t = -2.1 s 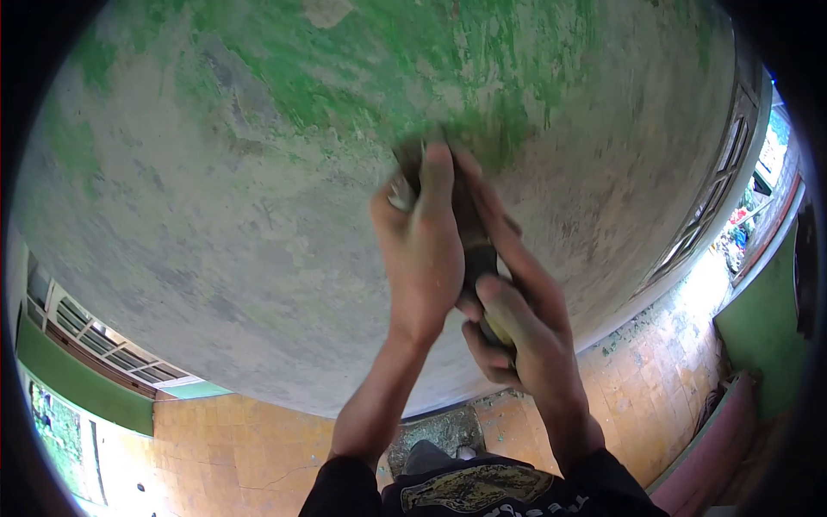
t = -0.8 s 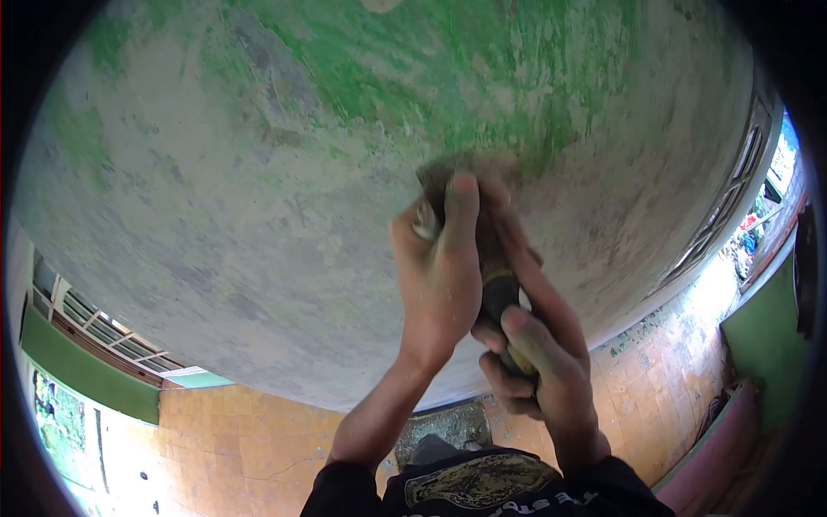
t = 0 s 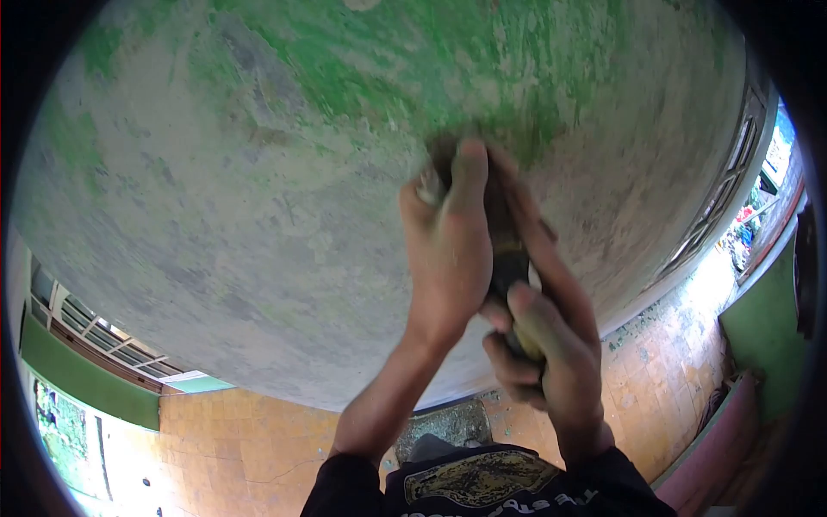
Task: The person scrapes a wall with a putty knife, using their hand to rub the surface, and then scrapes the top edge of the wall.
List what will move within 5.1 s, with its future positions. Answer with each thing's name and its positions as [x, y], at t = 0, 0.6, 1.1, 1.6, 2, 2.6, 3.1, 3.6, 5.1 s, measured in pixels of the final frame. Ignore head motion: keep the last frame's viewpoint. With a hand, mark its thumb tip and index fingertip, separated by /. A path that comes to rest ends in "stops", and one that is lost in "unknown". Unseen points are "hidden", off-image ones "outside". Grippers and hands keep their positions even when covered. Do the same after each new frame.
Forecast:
putty knife with black and yellow handle: [503, 243] [518, 253] [533, 255] [531, 270] [538, 256] [562, 250] [576, 259] [581, 256] [582, 241]
small roll of sandpaper: [430, 185] [454, 200] [475, 210] [480, 232] [487, 218] [520, 223] [534, 232] [542, 227] [539, 206]
left hand: [473, 152]/[506, 179] [490, 151]/[520, 178] [507, 160]/[538, 194] [515, 183]/[540, 218] [519, 165]/[550, 213] [556, 179]/[570, 218] [564, 193]/[576, 226] [571, 188]/[586, 228] [573, 169]/[590, 212]
right hand: [517, 300]/[506, 217] [527, 300]/[518, 215] [545, 300]/[533, 227] [544, 308]/[528, 243] [551, 292]/[536, 230] [576, 286]/[562, 232] [593, 295]/[578, 237] [593, 289]/[584, 229] [586, 287]/[586, 219]

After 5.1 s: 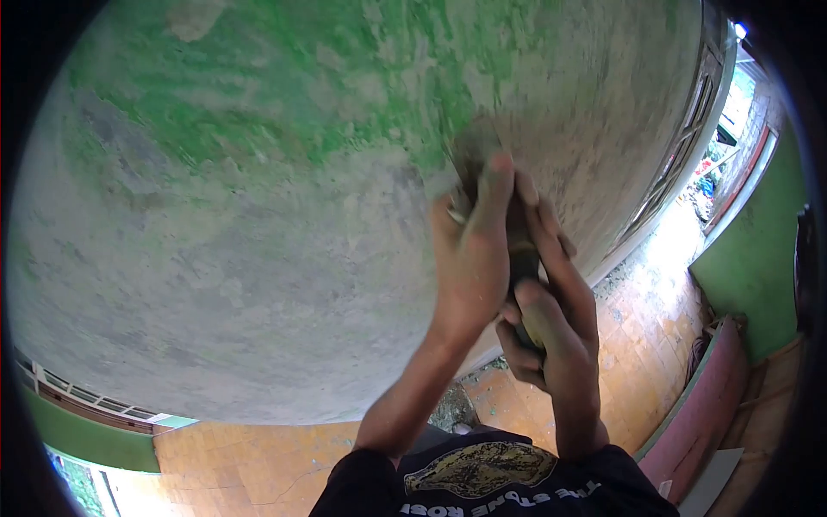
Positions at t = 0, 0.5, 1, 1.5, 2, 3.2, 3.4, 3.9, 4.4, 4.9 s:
putty knife with black and yellow handle: [517, 239] [519, 250] [531, 234] [534, 212] [540, 218] [536, 220] [540, 215] [540, 200] [551, 195] [553, 193]
small roll of sandpaper: [459, 207] [464, 217] [473, 195] [474, 178] [480, 186] [483, 188] [482, 183] [477, 164] [488, 151] [482, 144]
left hand: [495, 158]/[523, 204] [503, 169]/[525, 207] [517, 140]/[536, 185] [520, 131]/[534, 169] [518, 134]/[535, 180] [519, 136]/[531, 180] [519, 133]/[532, 179] [518, 111]/[530, 158] [533, 106]/[546, 152] [532, 99]/[542, 140]
right hand: [527, 291]/[522, 210] [529, 293]/[523, 220] [542, 285]/[540, 202] [558, 250]/[533, 184] [567, 253]/[535, 193] [560, 248]/[527, 190] [567, 246]/[532, 184] [573, 233]/[538, 167] [577, 234]/[542, 172] [588, 217]/[553, 144]

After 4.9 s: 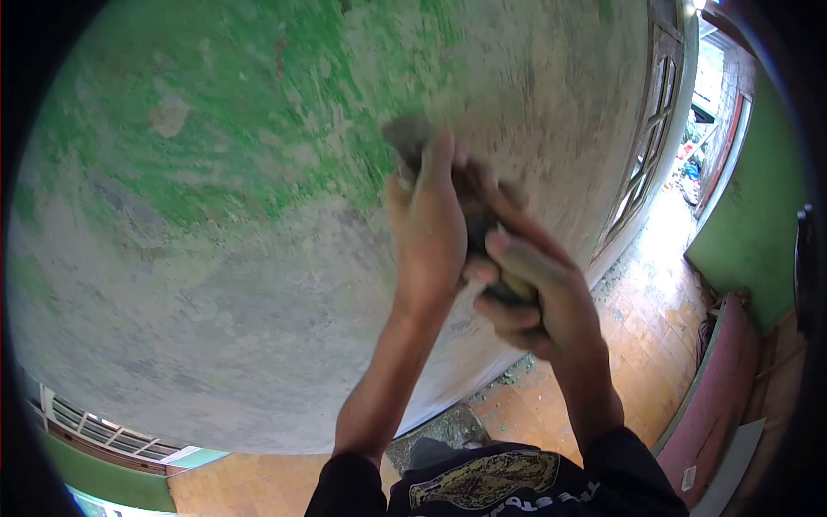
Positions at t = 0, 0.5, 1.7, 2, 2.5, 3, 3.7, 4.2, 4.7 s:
putty knife with black and yellow handle: [473, 211] [474, 215] [520, 263] [492, 411] [523, 282] [473, 187] [474, 177] [476, 185] [472, 169]
small roll of sandpaper: [404, 180] [414, 187] hidden hidden [383, 424] [327, 414] [315, 408] stops
left hand: [443, 131]/[459, 165] [451, 139]/[466, 174] [508, 210]/[517, 241] [490, 423]/[475, 433] [393, 414]/[390, 402] [339, 392]/[347, 385] [324, 385]/[332, 387] stops
right hand: [501, 227]/[472, 166] [507, 236]/[478, 182] [548, 299]/[517, 232] [500, 426]/[484, 394] [535, 307]/[514, 247] [489, 225]/[438, 131] [494, 205]/[443, 108] [496, 224]/[448, 121] [492, 216]/[443, 106]

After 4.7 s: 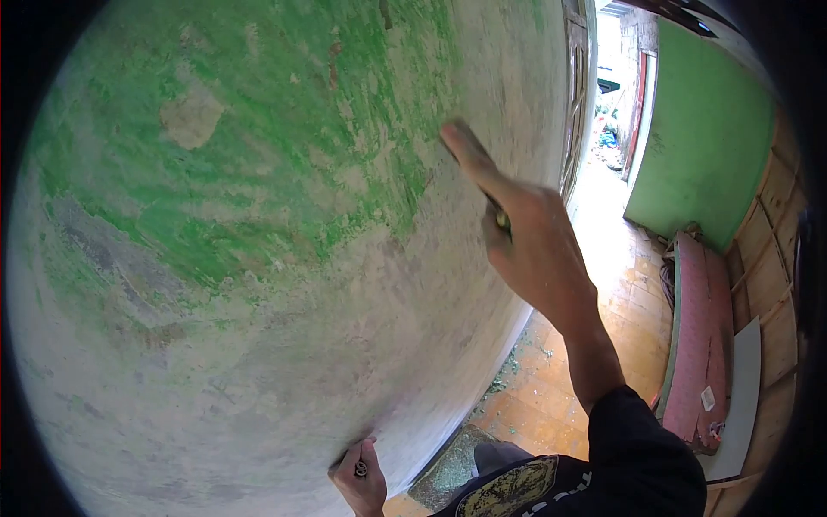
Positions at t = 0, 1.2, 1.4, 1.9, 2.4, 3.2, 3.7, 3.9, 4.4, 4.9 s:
putty knife with black and yellow handle: [486, 185] [422, 196] [439, 227] [448, 223] [471, 212] [484, 170] [479, 129] [471, 96] [469, 245] [561, 413]
small roll of sandpaper: [360, 468] [364, 467] [361, 470] [360, 471] [359, 471] [360, 472] [360, 472] [361, 471] [361, 469] [417, 466]
left hand: [364, 443]/[369, 440] [368, 443]/[372, 443] [365, 446]/[369, 445] [363, 446]/[368, 446] [360, 448]/[367, 448] [362, 445]/[369, 446] [361, 446]/[370, 446] [363, 442]/[368, 442] [359, 444]/[368, 446] [423, 456]/[421, 452]
right hand: [505, 223]/[455, 131] [459, 233]/[362, 123] [480, 258]/[378, 169] [469, 246]/[379, 156] [489, 229]/[416, 141] [501, 196]/[437, 108] [505, 170]/[423, 63] [511, 144]/[426, 34] [470, 262]/[442, 182] [568, 426]/[557, 416]

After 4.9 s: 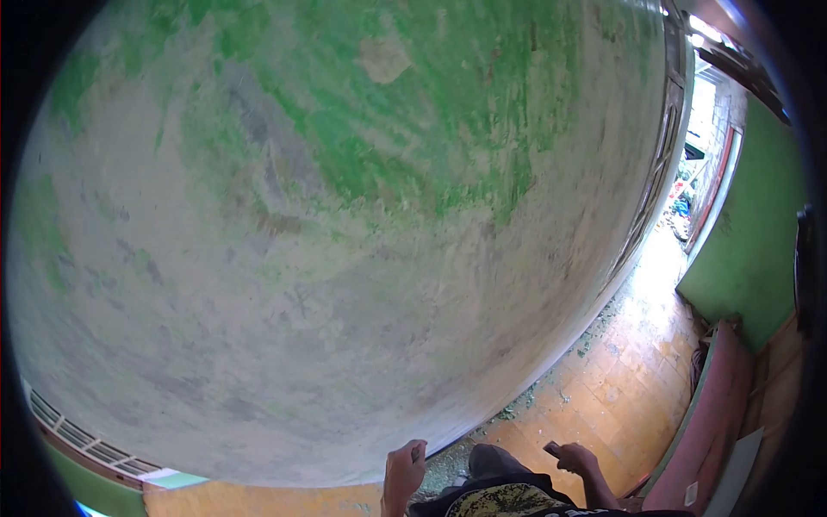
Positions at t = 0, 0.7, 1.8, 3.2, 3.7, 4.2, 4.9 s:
putty knife with black and yellow handle: [560, 452] [453, 463] [409, 293] [316, 197] [309, 247] [304, 234] [294, 228]
small roll of sandpaper: [415, 454] hidden [275, 356] [139, 244] [137, 274] [119, 280] hidden
left hand: [424, 446]/[424, 442] [434, 471]/[427, 459] [392, 307]/[388, 221] [269, 192]/[292, 88] [280, 236]/[290, 135] [266, 218]/[289, 110] [251, 220]/[277, 101]
right hand: [561, 467]/[555, 455] [470, 467]/[432, 458] [444, 375]/[424, 280] [363, 326]/[327, 166] [322, 442]/[313, 209] [342, 443]/[304, 190] [332, 451]/[303, 195]

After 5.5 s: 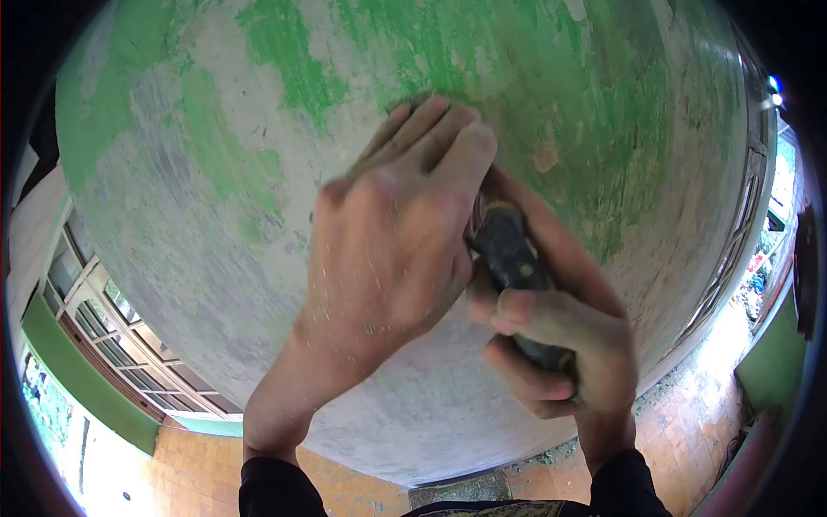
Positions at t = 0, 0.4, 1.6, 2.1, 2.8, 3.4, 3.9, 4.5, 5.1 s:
putty knife with black and yellow handle: [494, 211] [495, 218] [495, 217] [494, 221] [557, 497] [556, 494] [556, 490] [545, 482] [378, 461]
small roll of sandpaper: hidden [311, 218] hidden [311, 218] hidden hidden hidden hidden [354, 477]
left hand: [446, 203]/[487, 143] [448, 210]/[493, 146] [444, 208]/[492, 146] [437, 195]/[489, 142] outside outside outside outside [349, 447]/[378, 437]
right hand: [529, 326]/[481, 193] [526, 311]/[485, 192] [530, 318]/[479, 192] [517, 312]/[485, 188] [547, 496]/[550, 500] [545, 504]/[549, 500] [546, 487]/[560, 494] [543, 488]/[543, 486] [386, 490]/[388, 448]

